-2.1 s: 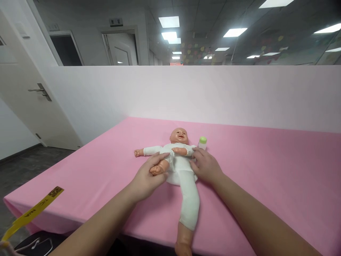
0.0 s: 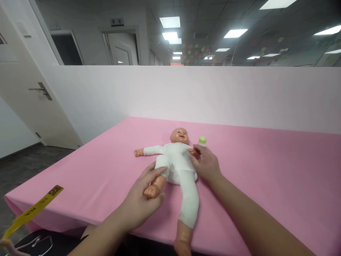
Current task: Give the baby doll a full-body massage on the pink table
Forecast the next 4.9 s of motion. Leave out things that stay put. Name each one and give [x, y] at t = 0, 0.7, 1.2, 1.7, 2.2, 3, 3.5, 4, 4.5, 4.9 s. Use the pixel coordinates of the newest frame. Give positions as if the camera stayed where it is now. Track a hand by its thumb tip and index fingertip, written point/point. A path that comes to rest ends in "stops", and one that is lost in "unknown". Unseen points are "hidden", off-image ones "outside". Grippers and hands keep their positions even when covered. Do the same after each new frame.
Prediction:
left hand: [160, 193]/[167, 168] [166, 179]/[172, 158] [149, 211]/[156, 181] [145, 231]/[158, 199] [148, 219]/[160, 188] [172, 173]/[175, 154] [163, 193]/[167, 169] [148, 228]/[158, 199] [146, 228]/[161, 198] [158, 201]/[167, 173]
right hand: [192, 155]/[192, 147] [187, 160]/[182, 154] [207, 148]/[213, 142] [215, 153]/[221, 151] [214, 151]/[221, 146] [185, 164]/[179, 162] [200, 153]/[201, 144] [215, 152]/[223, 147] [214, 153]/[220, 148] [200, 151]/[206, 140]

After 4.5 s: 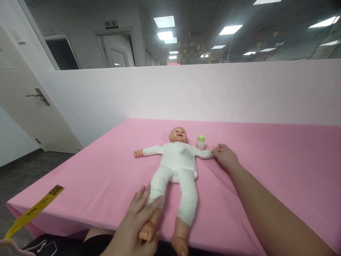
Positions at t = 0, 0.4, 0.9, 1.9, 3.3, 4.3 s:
left hand: [148, 227]/[161, 197] [158, 200]/[166, 172] [170, 167]/[174, 150] [152, 230]/[160, 201] [149, 155]/[140, 153] unknown
right hand: [214, 151]/[219, 145] [198, 149]/[204, 138] [183, 164]/[179, 163] [213, 149]/[220, 144] [181, 249]/[176, 220] [193, 196]/[191, 176]

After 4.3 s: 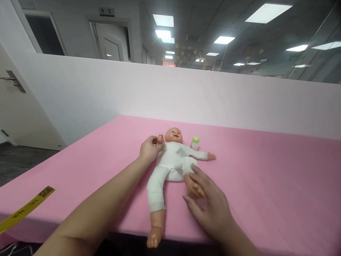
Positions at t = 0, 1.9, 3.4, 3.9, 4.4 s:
right hand: [190, 194]/[189, 176] [191, 231]/[183, 207] [193, 198]/[192, 181] [196, 237]/[189, 215] [193, 234]/[189, 204]

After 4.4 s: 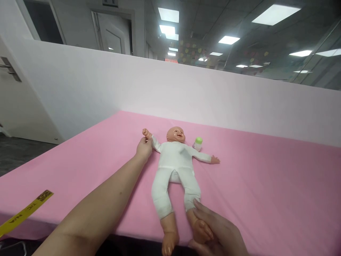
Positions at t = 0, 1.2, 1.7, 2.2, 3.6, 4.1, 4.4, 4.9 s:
left hand: [153, 137]/[153, 139] [168, 149]/[169, 142] [154, 137]/[154, 141] unknown
right hand: [195, 238]/[192, 207] [186, 179]/[190, 171] [201, 226]/[195, 200] [197, 242]/[196, 212] [185, 177]/[189, 168] [195, 219]/[197, 200] [192, 236]/[193, 212] [192, 222]/[194, 201]

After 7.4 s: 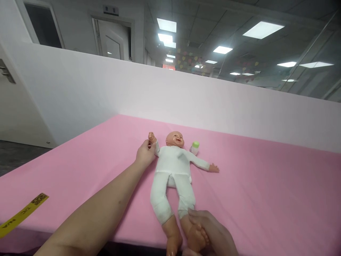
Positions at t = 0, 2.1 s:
right hand: [189, 245]/[189, 218] [189, 235]/[189, 215]

